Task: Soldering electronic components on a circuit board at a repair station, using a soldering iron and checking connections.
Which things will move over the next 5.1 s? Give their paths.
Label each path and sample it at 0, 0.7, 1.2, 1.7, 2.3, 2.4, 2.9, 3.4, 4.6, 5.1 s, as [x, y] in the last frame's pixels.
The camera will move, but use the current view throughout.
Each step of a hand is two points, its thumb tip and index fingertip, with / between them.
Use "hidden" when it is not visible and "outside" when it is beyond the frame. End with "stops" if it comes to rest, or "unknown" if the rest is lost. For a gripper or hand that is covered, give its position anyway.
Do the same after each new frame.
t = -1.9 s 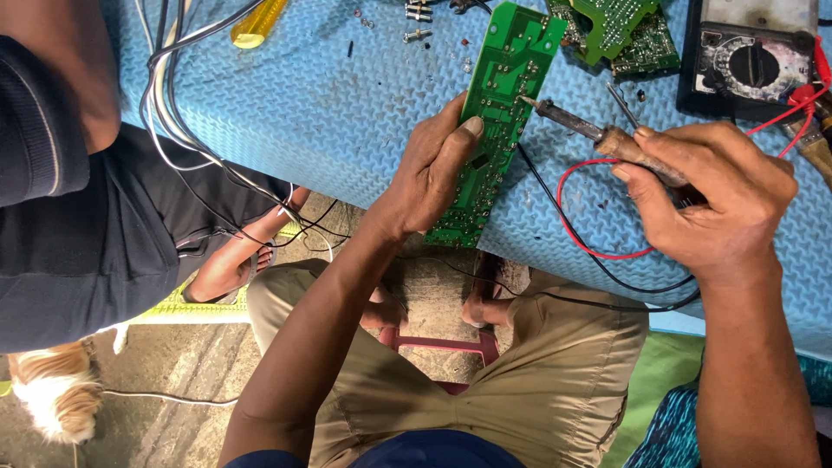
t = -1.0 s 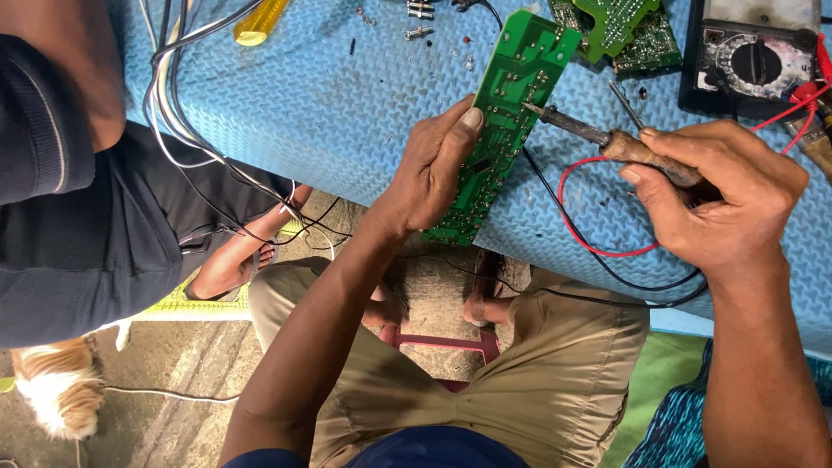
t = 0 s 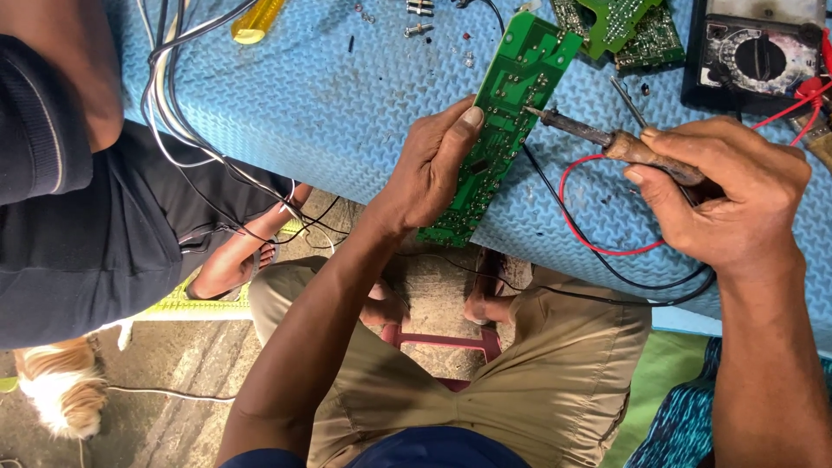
left hand: [474, 122]/[490, 115] [478, 116]/[474, 154] [474, 115]/[467, 153] [479, 119]/[510, 105] [484, 130]/[505, 113] [485, 131]/[507, 115] [485, 128]/[506, 111] [485, 127]/[507, 107] stops
right hand: [628, 174]/[655, 140] [630, 177]/[654, 148] [626, 179]/[650, 151] [640, 166]/[670, 147] [625, 175]/[655, 148] [623, 174]/[655, 148] [618, 171]/[647, 152] stops

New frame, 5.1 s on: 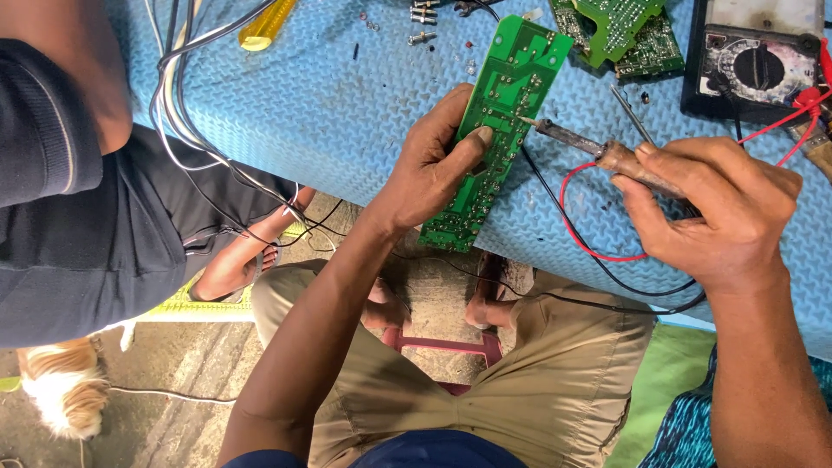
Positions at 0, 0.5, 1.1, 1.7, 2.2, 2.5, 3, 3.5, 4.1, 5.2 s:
left hand: [486, 130]/[507, 110] [488, 132]/[510, 108] [491, 127]/[508, 120] [502, 129]/[514, 124] [500, 128]/[515, 118] [501, 129]/[516, 119] [500, 131]/[510, 126] [502, 131]/[509, 127] [503, 132]/[516, 116] [501, 134]/[516, 112]

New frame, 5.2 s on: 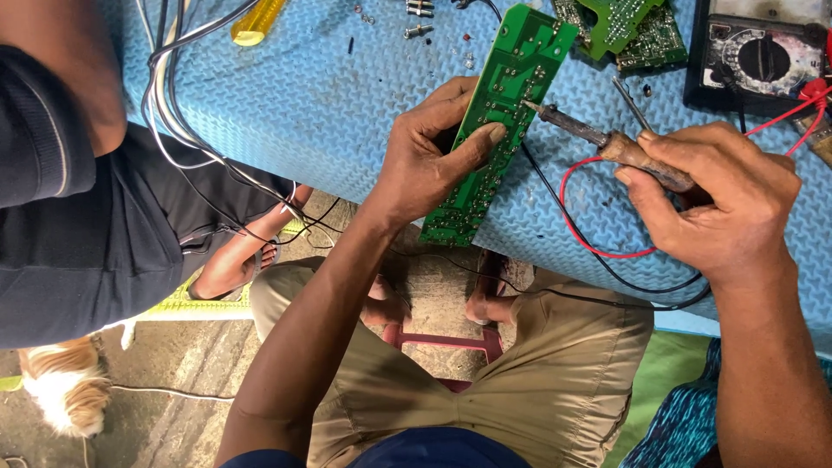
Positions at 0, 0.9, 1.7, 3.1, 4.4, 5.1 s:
long green circuit board: [499, 126] [496, 128] [496, 131] [496, 125] [422, 114] [485, 134]
wooden-handled soldering iron: [618, 147] [614, 146] [635, 140] [621, 146] [655, 134] [686, 44]
left hand: [499, 130]/[514, 106] [495, 122]/[510, 104] [495, 123]/[508, 103] [497, 120]/[504, 91] [414, 95]/[444, 76] [484, 118]/[479, 117]
right hand: [622, 176]/[651, 142] [617, 176]/[646, 143] [633, 160]/[665, 140] [621, 163]/[653, 144] [659, 152]/[690, 133] [644, 114]/[635, 105]

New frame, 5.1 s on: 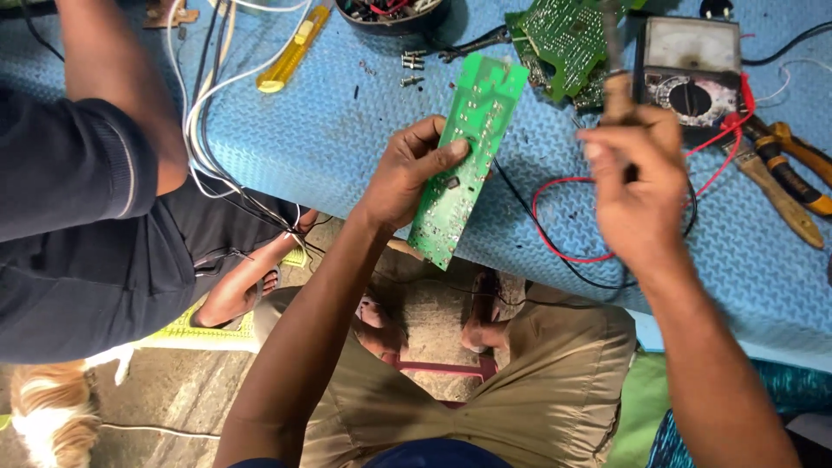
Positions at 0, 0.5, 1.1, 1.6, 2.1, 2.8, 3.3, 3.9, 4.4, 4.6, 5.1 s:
wooden-handled soldering iron: [618, 91] [517, 97] [508, 100] [519, 94] [514, 98] [580, 79] [665, 93] [587, 136] [578, 152] [571, 153] [570, 151]
left hand: [467, 147]/[464, 147] [479, 154]/[472, 153] [482, 156]/[475, 157] [486, 158]/[478, 159] [487, 161]/[477, 161] [481, 148]/[467, 148] [473, 143]/[450, 151] [474, 133]/[456, 143] [470, 130]/[459, 143] stops
right hand: [593, 144]/[585, 137] [498, 151]/[506, 147] [492, 155]/[495, 149] [498, 153]/[502, 147] [498, 151]/[500, 147] [562, 124]/[557, 122] [662, 141]/[700, 92] [603, 157]/[608, 142] [596, 167]/[595, 157] [588, 166]/[589, 156] [585, 161]/[587, 153]

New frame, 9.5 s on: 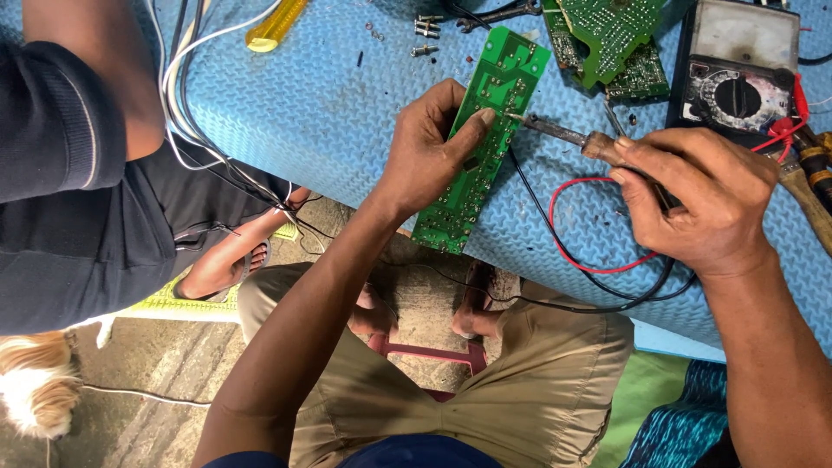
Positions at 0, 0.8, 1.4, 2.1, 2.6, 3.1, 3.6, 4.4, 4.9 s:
long green circuit board: [481, 139] [482, 139] [482, 139] [481, 138] [481, 139] [481, 137] [477, 138] [469, 127] [438, 99]
left hand: [489, 112]/[470, 130] [491, 112]/[481, 122] [491, 112]/[482, 123] [490, 111]/[481, 123] [489, 109]/[474, 127] [487, 109]/[462, 131] [481, 108]/[458, 129] [473, 87]/[463, 105] [431, 76]/[424, 96]
right hand: [617, 162]/[622, 149] [618, 160]/[624, 147] [617, 161]/[624, 147] [616, 162]/[623, 146] [615, 161]/[621, 145] [616, 161]/[621, 145] [618, 161]/[628, 145] [626, 156]/[638, 136] [625, 159]/[639, 134]

